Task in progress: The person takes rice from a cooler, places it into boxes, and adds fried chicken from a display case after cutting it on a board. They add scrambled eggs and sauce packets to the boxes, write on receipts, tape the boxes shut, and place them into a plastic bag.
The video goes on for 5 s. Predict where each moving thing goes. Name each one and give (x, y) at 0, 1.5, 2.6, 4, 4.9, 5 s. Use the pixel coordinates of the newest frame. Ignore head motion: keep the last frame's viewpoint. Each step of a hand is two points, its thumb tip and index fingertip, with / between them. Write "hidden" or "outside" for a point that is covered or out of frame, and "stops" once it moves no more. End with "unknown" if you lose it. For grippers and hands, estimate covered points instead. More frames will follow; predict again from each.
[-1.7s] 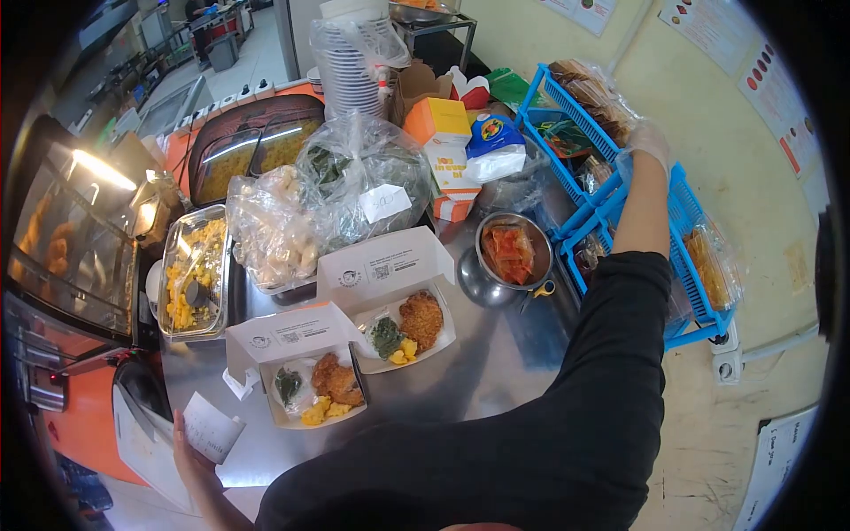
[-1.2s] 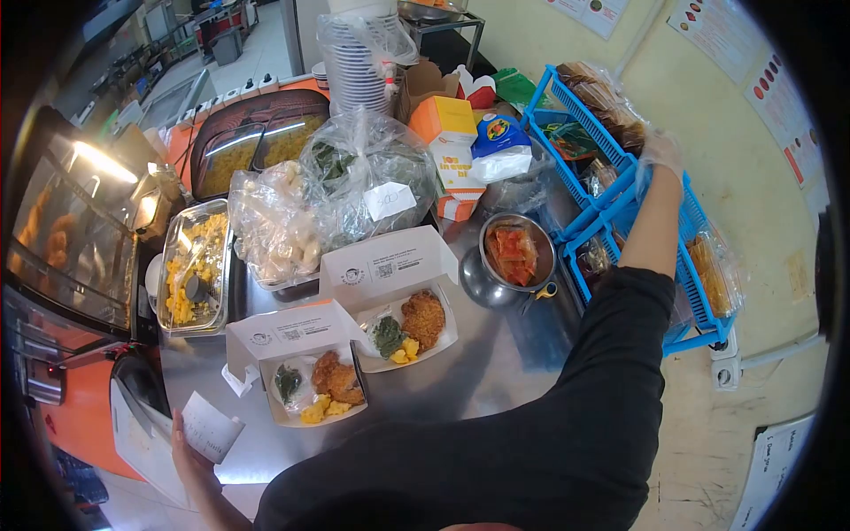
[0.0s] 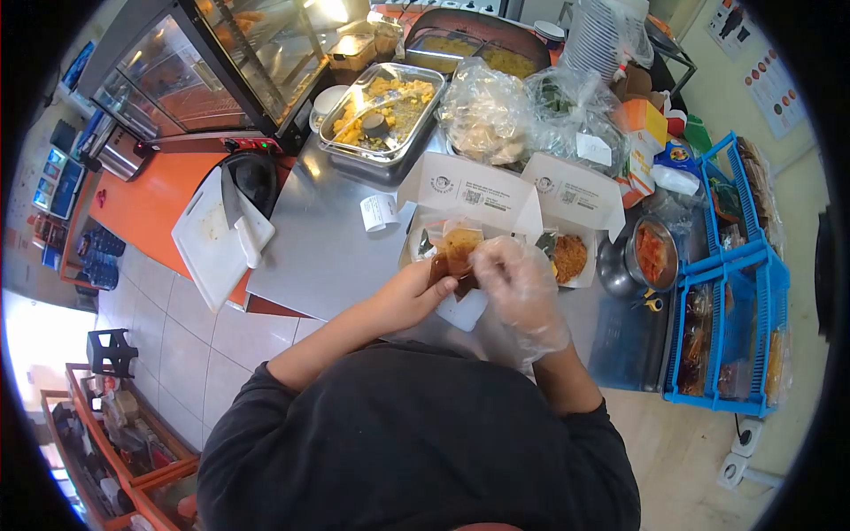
takeaway box with chicken pieces: (465, 228) (465, 228) (465, 228) (465, 228) (458, 244) (459, 244)
brown sauce packet: (460, 247) (533, 258) stops
brown sauce packet: (452, 269) (418, 285) hidden (433, 252) stops
long printed paper receipt: (379, 212) (379, 212) (379, 212) (379, 212) (385, 255) (384, 261)
white label backing strip: (462, 309) (411, 336) (594, 119) (335, 185) (386, 225) (387, 228)
left hand: (455, 279)/(468, 268) (409, 311)/(413, 306) (635, 203)/(657, 144) (365, 213)/(357, 197) (397, 255)/(382, 256) (406, 260)/(391, 263)
right hand: (478, 267)/(480, 259) (439, 274)/(430, 269) (675, 158)/(694, 149) (589, 266)/(591, 262) (589, 282)/(593, 281) (583, 280)/(582, 280)

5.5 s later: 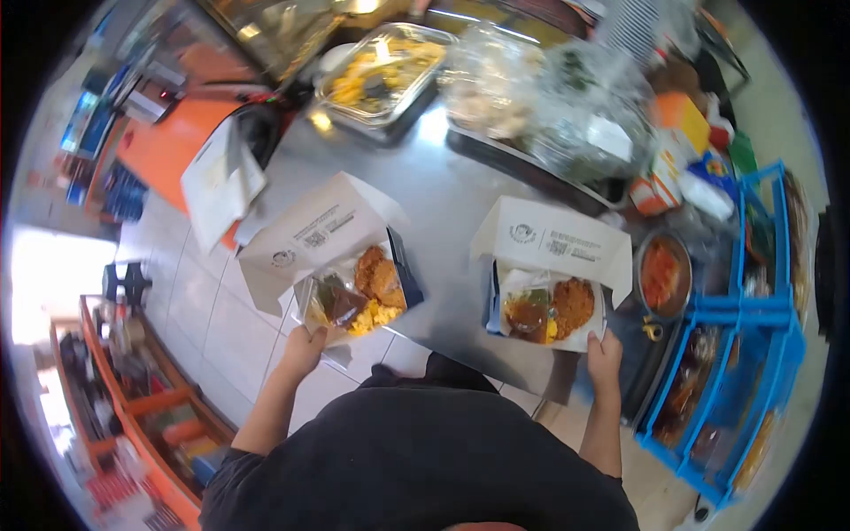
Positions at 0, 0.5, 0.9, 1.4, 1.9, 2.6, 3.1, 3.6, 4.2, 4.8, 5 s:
takeaway box with chicken pieces: (343, 272) (279, 460) (287, 449) (336, 442) (324, 483) (328, 450) stops
takeaway box with breaded cutlet: (550, 288) (294, 377) (227, 367) (253, 380) (273, 434) (264, 412) stops
brown sauce packet: (527, 313) (305, 402) (239, 378) (267, 383) (286, 443) (281, 424) stops
brown sauce packet: (337, 300) (282, 483) (296, 461) (342, 430) (333, 474) (317, 445) stops
long printed paper receipt: (332, 348) (286, 501) (339, 474) (385, 418) (368, 465) (326, 446) (307, 398) (310, 389) (309, 384) stops
white label backing strip: (347, 317) (335, 428) (332, 489) (383, 440) (363, 485) (341, 426) stops
black pen: hidden hidden outside outside outside (227, 395) (241, 378) (259, 388) (281, 393) (284, 375) (271, 373)
left hand: (320, 328)/(319, 336) (297, 500)/(307, 505) (327, 474)/(343, 475) (373, 425)/(378, 419) (354, 472)/(363, 471) (329, 448)/(325, 459) (314, 390)/(310, 404) (319, 378)/(316, 400) (321, 367)/(311, 398) stops
right hand: (588, 333)/(589, 330) (340, 383)/(331, 376) (249, 330)/(250, 333) (254, 350)/(258, 355) (269, 405)/(271, 406) (231, 382)/(231, 385) (250, 371)/(259, 373) (277, 378)/(287, 379) (305, 382)/(305, 381) (307, 371)/(307, 370) (287, 377)/(292, 376)

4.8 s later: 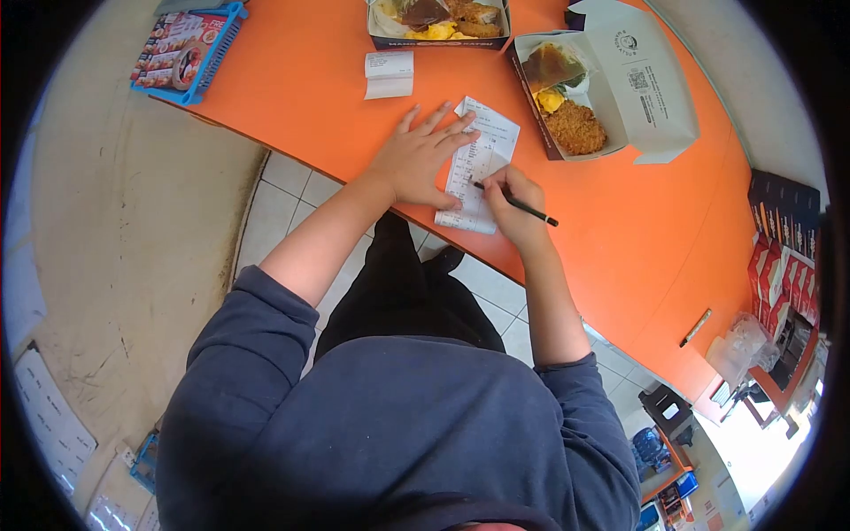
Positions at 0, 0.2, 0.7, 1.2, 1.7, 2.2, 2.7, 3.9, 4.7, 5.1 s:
takeaway box with breaded cutlet: (588, 93) (588, 93) (588, 93) (588, 93) (588, 93) (588, 93) (588, 93) (588, 93) (588, 93) (585, 135)
brown sauce packet: (550, 65) (550, 65) (550, 65) (550, 65) (550, 65) (550, 65) (550, 65) (550, 65) (550, 65) (545, 113)
long printed paper receipt: (478, 166) (479, 167) (479, 180) (481, 181) (487, 181) (492, 181) (494, 188) (493, 198) (559, 238) (667, 230)
black pen: (517, 204) (551, 211) (533, 247) (505, 196) (503, 182) (562, 230) (528, 227) (520, 262) (508, 273) (626, 228)
left hand: (450, 200)/(476, 134) (452, 200)/(475, 133) (457, 194)/(479, 145) (446, 216)/(481, 153) unknown
right hand: (481, 187)/(483, 189) (525, 177)/(516, 178) (515, 221)/(500, 233) (518, 207)/(529, 204) (485, 187)/(505, 202) (550, 244)/(551, 252) (501, 213)/(511, 215) (504, 243)/(509, 249) (508, 260)/(505, 247) (634, 230)/(637, 208)

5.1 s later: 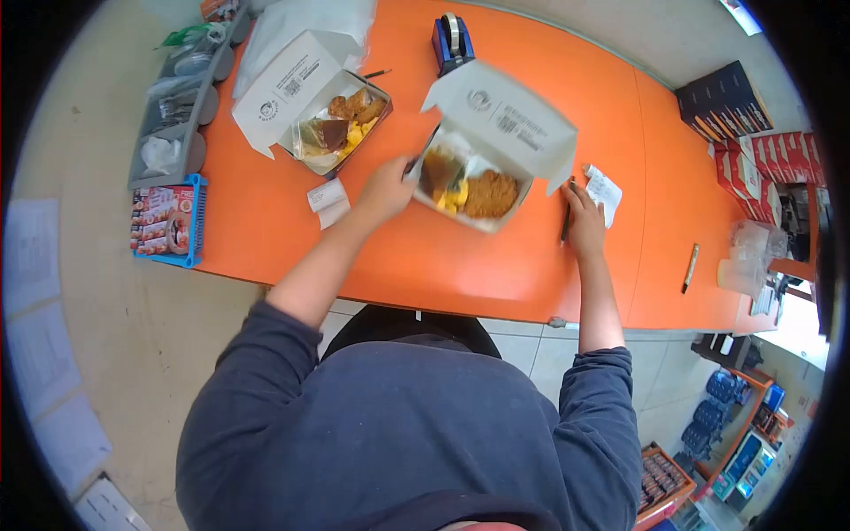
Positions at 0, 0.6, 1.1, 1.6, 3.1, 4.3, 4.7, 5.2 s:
takeaway box with breaded cutlet: (483, 166) (436, 273) (433, 273) (428, 275) (413, 275) (413, 275) (413, 275) (449, 248)
brown sauce packet: (444, 169) (401, 288) hidden hidden hidden hidden hidden hidden
white label backing strip: (329, 203) (329, 203) (329, 203) (329, 203) (382, 257) (392, 305) (357, 259) (433, 217)
white sticker label: hidden hidden hidden hidden hidden hidden (477, 242) (440, 318)
left hand: (409, 179)/(410, 159) (356, 242)/(354, 223) (372, 252)/(374, 246) (387, 282)/(380, 240) (360, 243)/(359, 244) (375, 313)/(388, 303) (339, 254)/(357, 213) (417, 277)/(446, 229)
right hand: (573, 210)/(569, 191) (519, 252)/(525, 230) (511, 272)/(502, 265) (474, 287)/(489, 260) (403, 270)/(398, 238) (394, 304)/(398, 292) (506, 245)/(495, 238) (445, 316)/(448, 307)

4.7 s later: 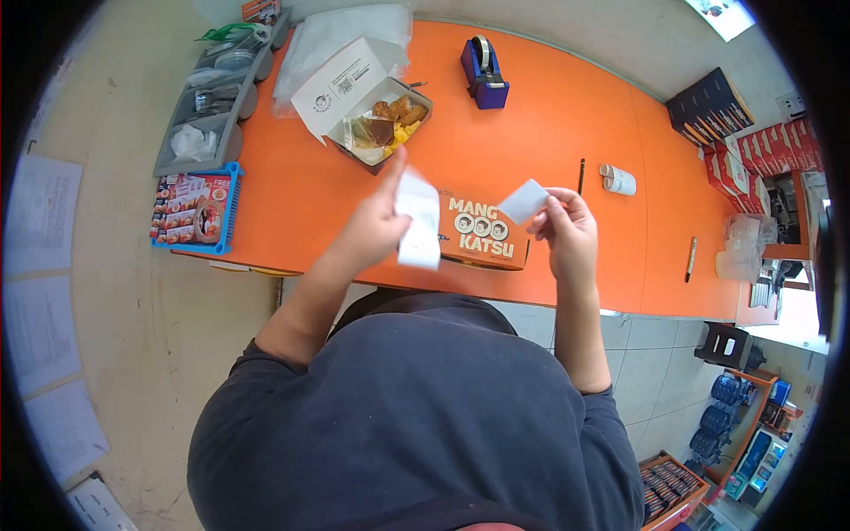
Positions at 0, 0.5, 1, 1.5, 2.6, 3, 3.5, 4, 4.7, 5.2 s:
takeaway box with chicken pieces: (372, 114) (372, 114) (372, 114) (372, 114) (372, 114) (372, 114) (372, 114) (372, 114) (375, 107) (369, 140)
takeaway box with breaded cutlet: (482, 228) (487, 224) (489, 228) (494, 210) (509, 168) stops
brown sauce packet: (373, 130) (373, 130) (373, 130) (373, 130) (373, 130) (373, 130) (373, 130) (373, 130) (373, 130) (369, 157)
white label backing strip: (418, 219) (473, 196) (473, 198) (445, 212) (425, 196) (423, 206) (440, 207) (437, 205) (419, 134) (449, 156)
white sticker label: (523, 202) (486, 276) (485, 248) (493, 232) (495, 199) (497, 180) stops
white sticker label: hidden hidden hidden hidden hidden hidden hidden hidden (494, 183) (515, 195)
left hand: (406, 209)/(425, 175) (457, 252)/(485, 207) (475, 257)/(485, 203) (441, 225)/(449, 180) (435, 216)/(443, 216) (436, 226)/(442, 225) (446, 223)/(448, 227) (443, 222)/(446, 225) (399, 147)/(372, 123) (350, 187)/(343, 175)
right hand: (547, 203)/(537, 199) (492, 277)/(495, 266) (484, 261)/(495, 225) (492, 241)/(494, 208) (449, 225)/(456, 199) (449, 229)/(445, 220) (452, 222)/(455, 215) (452, 218)/(452, 217) (505, 194)/(502, 188) (527, 186)/(528, 175)

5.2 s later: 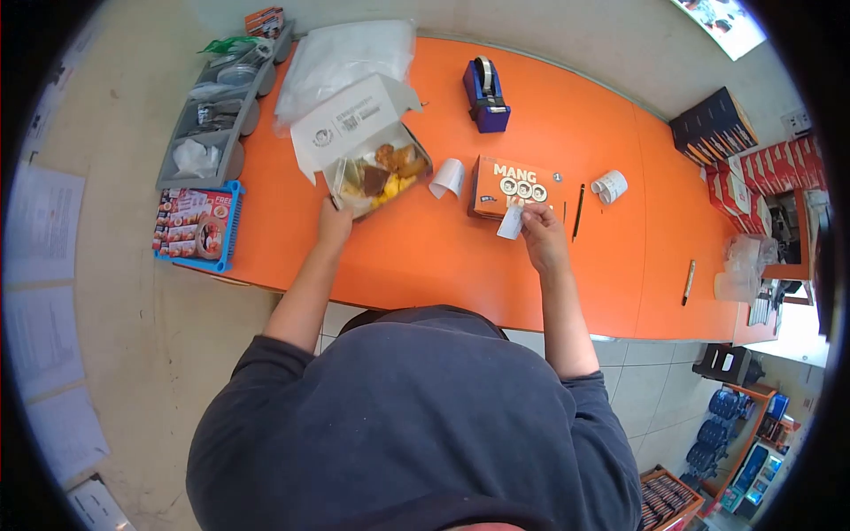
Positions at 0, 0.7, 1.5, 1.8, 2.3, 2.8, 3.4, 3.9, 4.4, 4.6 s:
takeaway box with chicken pieces: (369, 159) (390, 251) (392, 255) (390, 259) (399, 263) (399, 262) (395, 268) (404, 254) (407, 242) (408, 240)
brown sauce packet: (368, 179) (367, 277) (367, 277) (367, 277) (367, 277) hidden hidden hidden hidden hidden
white sticker label: (511, 222) (480, 152) (481, 153) (475, 212) (483, 208) (483, 210) (422, 242) (430, 224) (427, 277) (425, 286)
left hand: (350, 208)/(343, 195) (321, 220)/(320, 212) (320, 238)/(318, 231) (326, 274)/(330, 267) (337, 247)/(338, 245) (345, 263)/(340, 249) (374, 296)/(373, 251) (390, 282)/(404, 258) (403, 274)/(409, 246) (401, 270)/(408, 242)
right hand: (523, 214)/(525, 202) (512, 194)/(505, 150) (461, 244)/(475, 173) (456, 276)/(470, 221) (459, 234)/(481, 207) (456, 248)/(486, 217) (430, 299)/(423, 254) (434, 276)/(418, 242) (438, 291)/(436, 271) (430, 297)/(429, 277)

